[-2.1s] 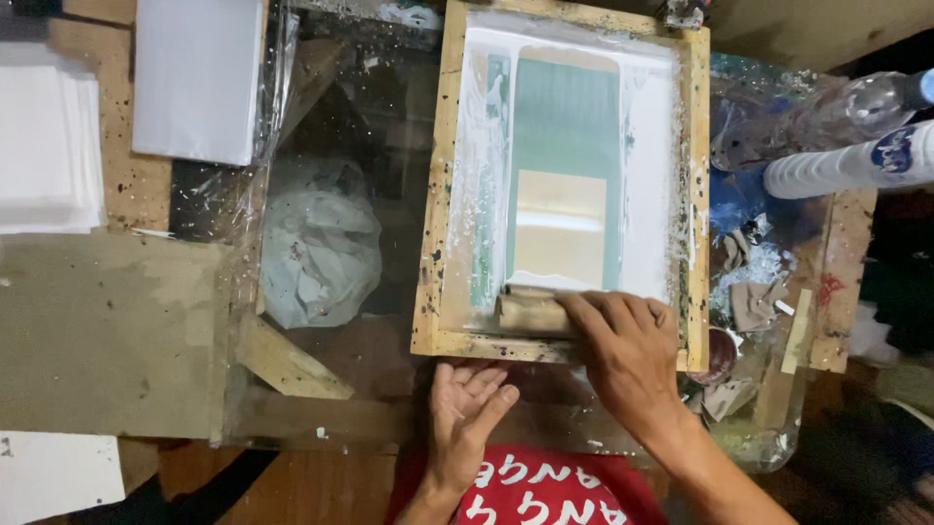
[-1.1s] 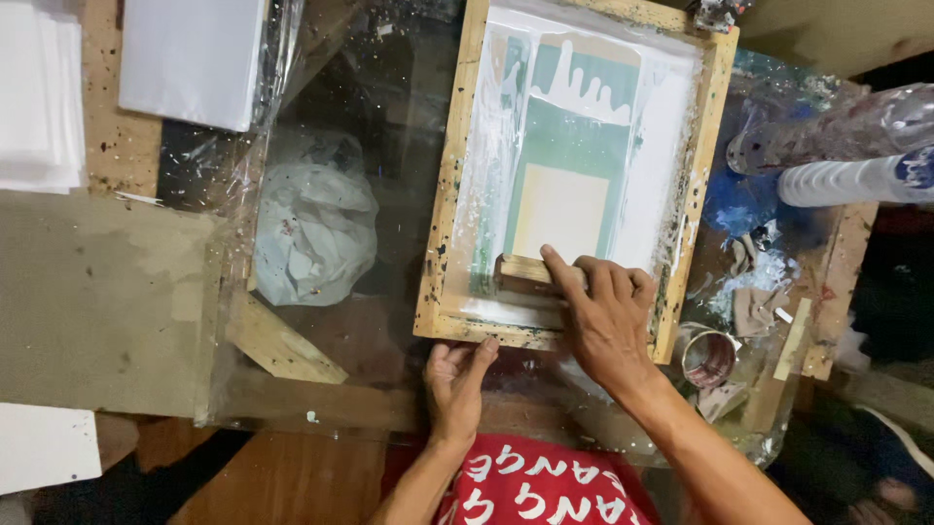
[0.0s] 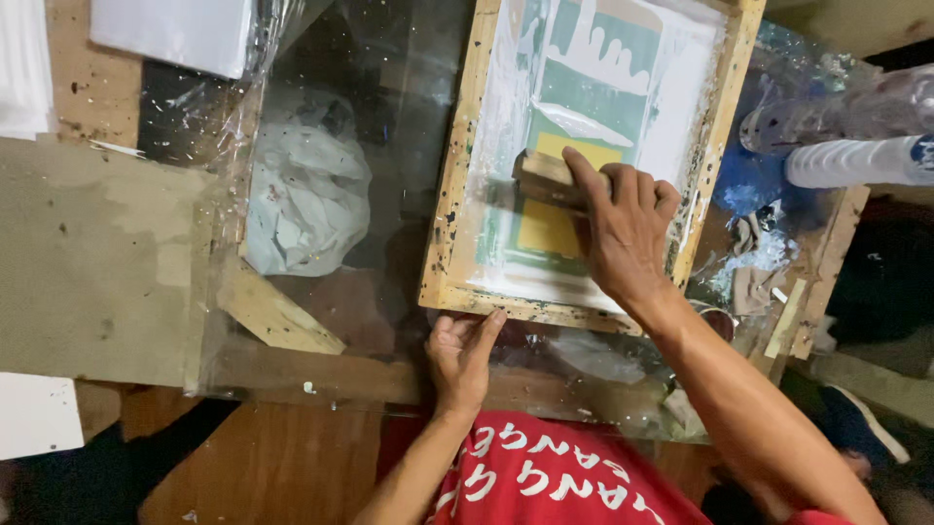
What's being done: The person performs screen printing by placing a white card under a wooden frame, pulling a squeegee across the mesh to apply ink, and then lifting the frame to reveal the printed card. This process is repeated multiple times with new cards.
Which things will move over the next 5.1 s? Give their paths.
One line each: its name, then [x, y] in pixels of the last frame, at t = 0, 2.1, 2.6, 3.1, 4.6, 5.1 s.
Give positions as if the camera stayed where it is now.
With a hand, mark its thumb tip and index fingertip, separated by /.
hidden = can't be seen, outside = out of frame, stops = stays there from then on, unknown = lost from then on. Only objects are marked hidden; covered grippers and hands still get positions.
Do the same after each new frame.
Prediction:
wooden squeegee: [575, 184] hidden hidden hidden [580, 281] [583, 216]
wooden screen printing frame: [587, 146] hidden hidden [741, 58] [604, 146] [598, 146]
white printed card: hidden [558, 225] [558, 225] [394, 216] hidden hidden
left hand: [503, 321]/[485, 335] [496, 106]/[504, 107] [478, 128]/[485, 135] [289, 172]/[284, 153] [510, 352]/[470, 351] [516, 351]/[477, 347]

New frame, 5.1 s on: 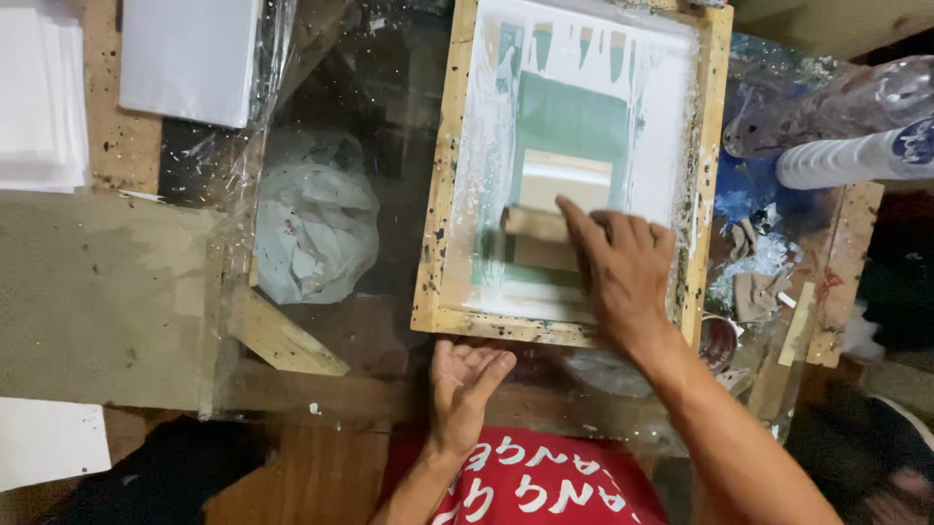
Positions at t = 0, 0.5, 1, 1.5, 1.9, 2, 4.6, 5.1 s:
wooden squeegee: [562, 230] [562, 219] [548, 238] [560, 179] [546, 210] [545, 192] hidden hidden
wooden screen printing frame: [575, 163] [571, 161] [567, 166] [568, 158] [564, 159] [564, 160] [688, 77] [650, 112]
white printed card: hidden hidden hidden hidden hidden hidden [542, 251] [353, 227]
left hand: [507, 366]/[471, 363] [496, 341]/[481, 339] [501, 337]/[484, 338] [501, 335]/[485, 339] [499, 335]/[483, 336] [499, 334]/[483, 334] [488, 163]/[495, 147] [238, 237]/[206, 212]
right hand: [583, 232]/[570, 201] [587, 247]/[570, 192] [561, 254]/[545, 216] [567, 220]/[556, 164] [558, 237]/[540, 193] [558, 228]/[540, 180] [918, 162]/outside unknown

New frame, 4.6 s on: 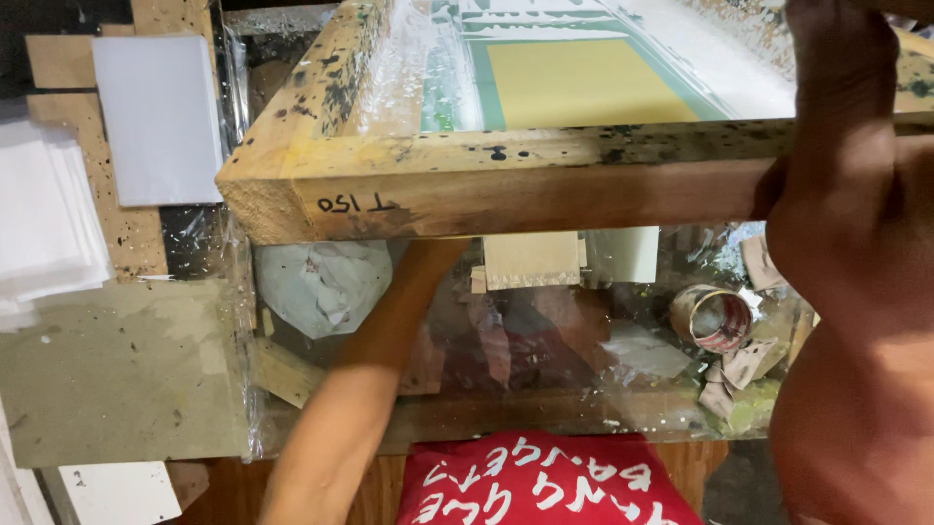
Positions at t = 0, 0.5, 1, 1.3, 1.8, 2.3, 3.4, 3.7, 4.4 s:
wooden squeegee: hidden hidden hidden [578, 253] [506, 100] [537, 306] [527, 275] [528, 223] [522, 260]
wooden screen printing frame: [576, 85] [592, 104] [599, 113] [534, 163] [532, 167] [531, 169] [528, 165] stops
white printed card: [531, 254] [336, 273] [168, 390] [164, 401] [164, 401] [164, 401] [164, 401] [164, 401] hidden
left hand: [459, 179]/[465, 161] [228, 307]/[197, 291] [211, 417]/[157, 421] [505, 399]/[467, 386] [499, 390]/[464, 352] [497, 380]/[456, 384] [488, 350]/[472, 351] [491, 347]/[474, 357] [492, 346]/[479, 351]

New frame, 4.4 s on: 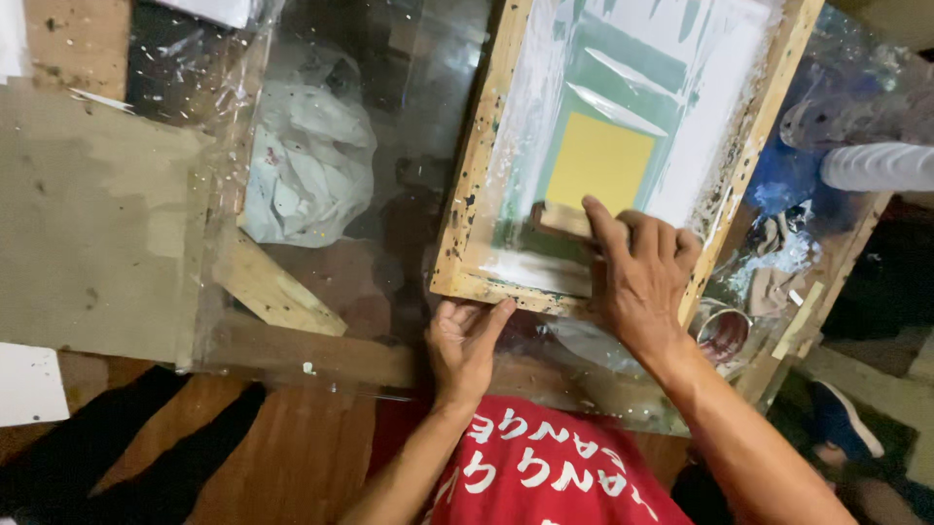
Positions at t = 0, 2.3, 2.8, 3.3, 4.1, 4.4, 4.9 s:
wooden squeegee: [591, 227] hidden hidden outside [715, 122] outside [615, 272]
wooden screen printing frame: [620, 128] hidden [851, 40] outside [642, 141] [648, 137] [640, 137]
white printed card: hidden [569, 219] [569, 219] [426, 215] [311, 237] [311, 237] hidden
left hand: [520, 308]/[497, 309] [422, 87]/[411, 76] [439, 144]/[429, 154] [356, 149]/[325, 95] [520, 363]/[489, 339] [531, 353]/[499, 315] [518, 348]/[471, 344]

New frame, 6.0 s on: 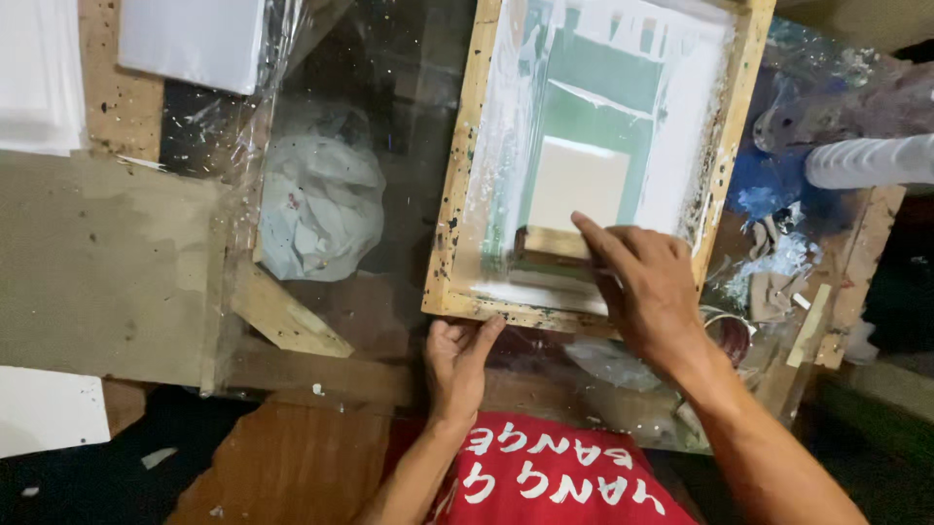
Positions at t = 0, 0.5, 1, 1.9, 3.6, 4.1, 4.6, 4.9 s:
wooden squeegee: [578, 249] [580, 188] [577, 237] [578, 210] outside outside outside outside
wooden screen printing frame: [595, 149] [592, 145] [590, 144] [592, 142] [778, 55] [814, 52] [827, 63] [834, 69]
white printed card: hidden hidden hidden hidden [665, 231] [665, 231] [598, 240] [650, 255]
left hand: [509, 323]/[482, 329] [510, 321]/[482, 320] [509, 323]/[485, 324] [511, 324]/[488, 329] [436, 145]/[441, 133] [419, 171]/[388, 179] [496, 172]/[500, 184] [517, 186]/[510, 208]
right hand: [601, 283]/[583, 233] [592, 212]/[581, 166] [591, 280]/[574, 215] [590, 240]/[572, 188] outside outside outside outside

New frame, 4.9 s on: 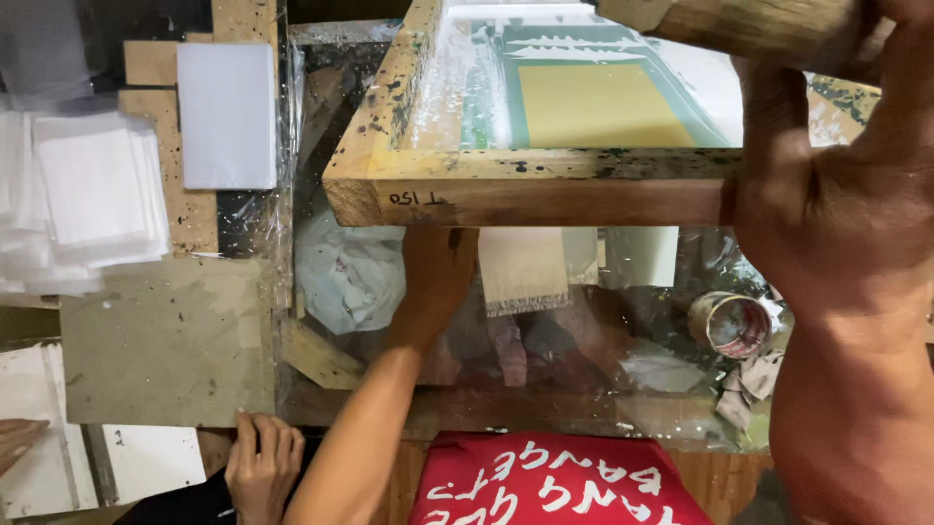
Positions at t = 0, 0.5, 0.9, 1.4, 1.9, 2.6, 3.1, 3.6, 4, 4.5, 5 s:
wooden squeegee: [773, 29] [761, 36] [752, 41] [740, 47] [728, 59] [731, 58] [731, 70] [728, 82] [735, 80] [747, 82] [743, 89]
wooden screen printing frame: [601, 95] [583, 107] [589, 107] [584, 109] [593, 106] [587, 104] [595, 107] [588, 111] [585, 110] [579, 114] [578, 115]
white printed card: [522, 262] [310, 315] [248, 322] [248, 322] hidden hidden hidden hidden hidden hidden hidden
left hand: [470, 224]/[471, 243] [151, 426]/[150, 416] [230, 414]/[215, 367] [530, 310]/[517, 260] [547, 297]/[547, 263] [521, 257]/[509, 226] [472, 241]/[488, 234] [529, 316]/[494, 323] [534, 305]/[509, 265] [522, 299]/[511, 270] [521, 300]/[513, 280]
right hand: [765, 43]/outside [668, 153]/[631, 88] [647, 147]/[617, 86] [749, 78]/[792, 24] [759, 89]/[807, 36] [771, 95]/[824, 44] [781, 109]/[843, 59] [765, 111]/[826, 62] [752, 106]/[815, 54] [731, 96]/[785, 59] [730, 102]/[780, 58]

